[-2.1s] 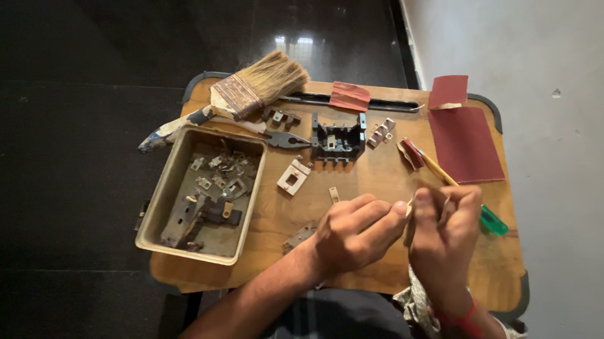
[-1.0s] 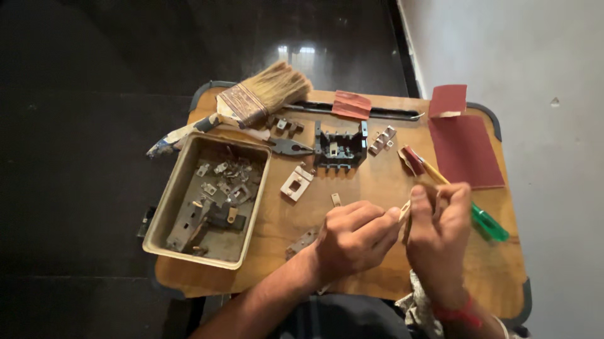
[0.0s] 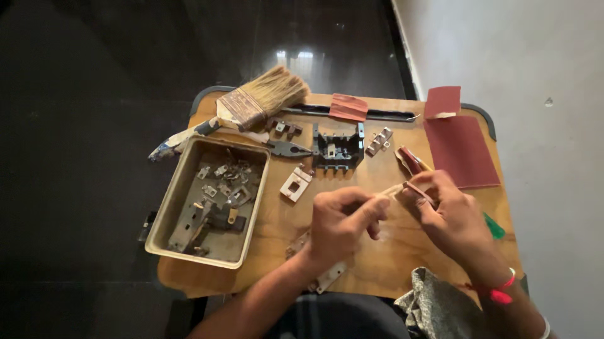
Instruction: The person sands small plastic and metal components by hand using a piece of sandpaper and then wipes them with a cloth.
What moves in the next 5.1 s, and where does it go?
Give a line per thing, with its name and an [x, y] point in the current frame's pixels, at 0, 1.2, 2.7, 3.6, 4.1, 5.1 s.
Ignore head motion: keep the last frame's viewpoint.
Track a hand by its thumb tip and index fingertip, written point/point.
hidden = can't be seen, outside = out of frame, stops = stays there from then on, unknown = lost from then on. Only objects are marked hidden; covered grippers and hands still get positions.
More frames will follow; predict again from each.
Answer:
small worn piece of red sandpaper: [417, 192] [383, 203] stops
grey patterned cloth: [436, 306] [436, 306] [432, 265] [432, 269] stops
left hand: [382, 202]/[383, 211] [372, 191]/[378, 202] [410, 245]/[402, 240] [420, 243]/[426, 231] [419, 242]/[430, 237] [417, 239]/[417, 228]
right hand: [413, 194]/[415, 179] [455, 226]/[465, 212] [430, 227]/[408, 212] [447, 213]/[437, 226] [435, 232]/[439, 231] [437, 228]/[432, 229]

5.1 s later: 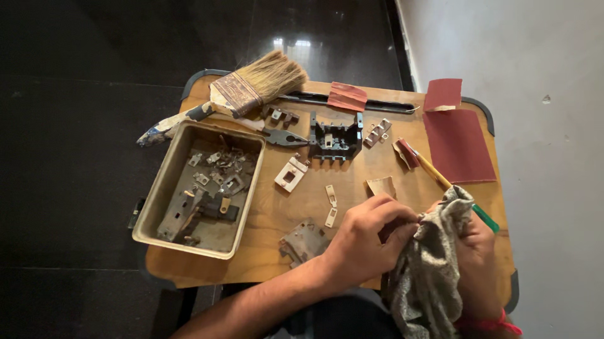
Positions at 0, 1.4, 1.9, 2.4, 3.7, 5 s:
slotted brass contact strip: hidden hidden hidden [382, 206] [373, 225] hidden
grey patterned cloth: [430, 264] [424, 278] [430, 291] [466, 281] [428, 291] [428, 291]
left hand: [414, 230]/[414, 219] [415, 245]/[416, 234] [416, 254]/[420, 241] [372, 211]/[366, 209] [356, 229]/[359, 221] [326, 128]/[329, 116]
right hand: [434, 219]/[428, 220] [436, 243]/[443, 229] [431, 274]/[462, 256] [497, 249]/[517, 232] [403, 229]/[396, 209] [400, 222]/[408, 229]

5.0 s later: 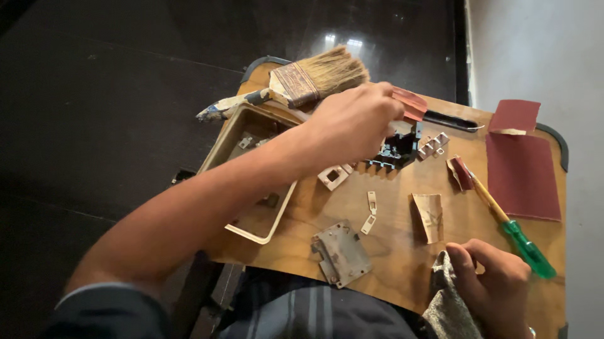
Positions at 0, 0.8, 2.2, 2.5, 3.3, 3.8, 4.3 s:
small worn piece of red sandpaper: [428, 217] [428, 217] [428, 217] [447, 203] [454, 215] [440, 213] [437, 210]
slotted brass contact strip: [368, 224] hidden [419, 193] [432, 204] [439, 216] [424, 228] [425, 230]
left hand: [388, 133]/[392, 121] [378, 220]/[362, 206] [414, 197]/[415, 197] [423, 207]/[424, 200] [429, 222]/[431, 218] [414, 232]/[413, 228] [408, 232]/[407, 229]
right hand: [450, 244]/[456, 254] [408, 311]/[427, 306] [484, 215]/[499, 196] [471, 234]/[509, 179] [465, 223]/[456, 210] [450, 211]/[459, 199] [436, 236]/[441, 223]

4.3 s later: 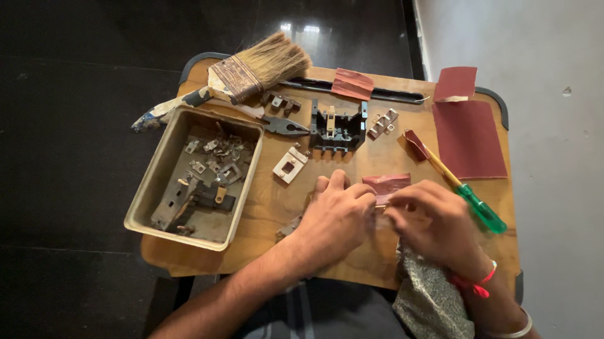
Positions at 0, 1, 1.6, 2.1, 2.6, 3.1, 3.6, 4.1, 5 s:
small worn piece of red sandpaper: [387, 187] [381, 187] [374, 186] [362, 189] [355, 189] [353, 187] [360, 187] [360, 173] [362, 177]
slotted brass contact strip: [381, 208] [393, 189] [391, 189] [374, 192] [376, 189] [370, 196] [381, 195] [379, 179] [377, 180]
left hand: [367, 213]/[365, 209] [356, 205]/[368, 197] [354, 204]/[363, 197] [351, 205]/[360, 198] [342, 210]/[354, 194] [360, 203]/[366, 187] [360, 207]/[362, 199] [382, 262]/[387, 229] [415, 261]/[416, 206]
right hand: [391, 212]/[394, 199] [396, 204]/[400, 196] [402, 202]/[396, 188] [382, 210]/[378, 198] [382, 205]/[385, 198] [377, 213]/[377, 206] [373, 209]/[380, 200] [377, 186]/[382, 179] [376, 197]/[380, 187]

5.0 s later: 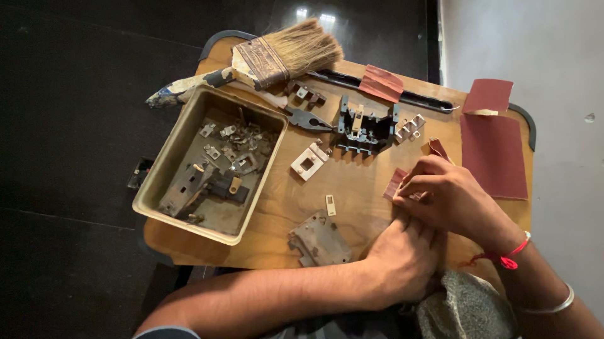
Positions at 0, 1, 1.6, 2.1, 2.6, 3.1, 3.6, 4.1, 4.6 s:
small worn piece of red sandpaper: [398, 186] [392, 183] [391, 186] [393, 186] [391, 181] [391, 185] [400, 187] [401, 188] [384, 185]
slotted brass contact strip: [401, 186] [396, 178] [390, 189] [395, 181] [392, 178] [388, 182] [492, 179] [433, 194] [389, 188]
left hand: [429, 273]/[436, 218] [430, 281]/[429, 221] [425, 289]/[429, 233] [424, 285]/[427, 226] [422, 279]/[430, 219] [424, 283]/[434, 219] [432, 278]/[418, 241] [405, 265]/[401, 202] [396, 291]/[383, 213]
right hand: [398, 204]/[403, 194] [394, 185]/[401, 180] [387, 203]/[394, 197] [397, 190]/[401, 182] [393, 189]/[401, 184] [389, 188]/[397, 181] [521, 184]/[499, 179] [439, 204]/[459, 199] [392, 204]/[391, 191]

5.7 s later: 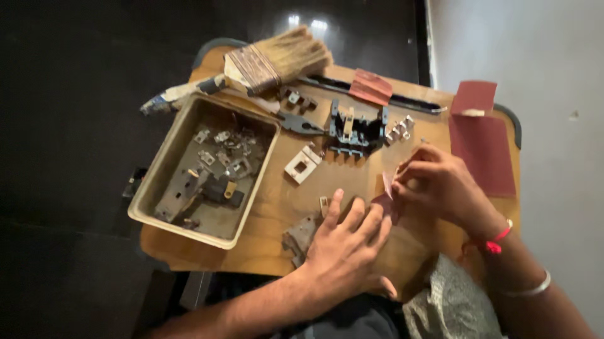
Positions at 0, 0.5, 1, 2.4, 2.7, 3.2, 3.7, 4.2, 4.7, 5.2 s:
small worn piece of red sandpaper: [387, 192] [384, 195] [386, 194] [392, 196] [398, 201] [396, 202] [392, 197] [390, 201] stops
slotted brass contact strip: [394, 178] [387, 192] [391, 186] [399, 181] [414, 198] [404, 210] [391, 214] [392, 212] [404, 197] [392, 217]
left hand: [394, 292]/[386, 214] [394, 284]/[385, 215] [391, 294]/[381, 214] [389, 295]/[385, 215] [377, 221]/[383, 207] [374, 215]/[378, 207] [364, 216]/[379, 203] [364, 216]/[378, 205] [373, 219]/[382, 205] [362, 218]/[381, 205]
right hand: [396, 186]/[399, 180] [386, 208]/[394, 196] [392, 194]/[396, 185] [403, 191]/[411, 172] [418, 206]/[423, 191] [409, 224]/[409, 205] [395, 232]/[395, 218] [396, 228]/[394, 214] [407, 205]/[410, 193] [400, 232]/[398, 221]

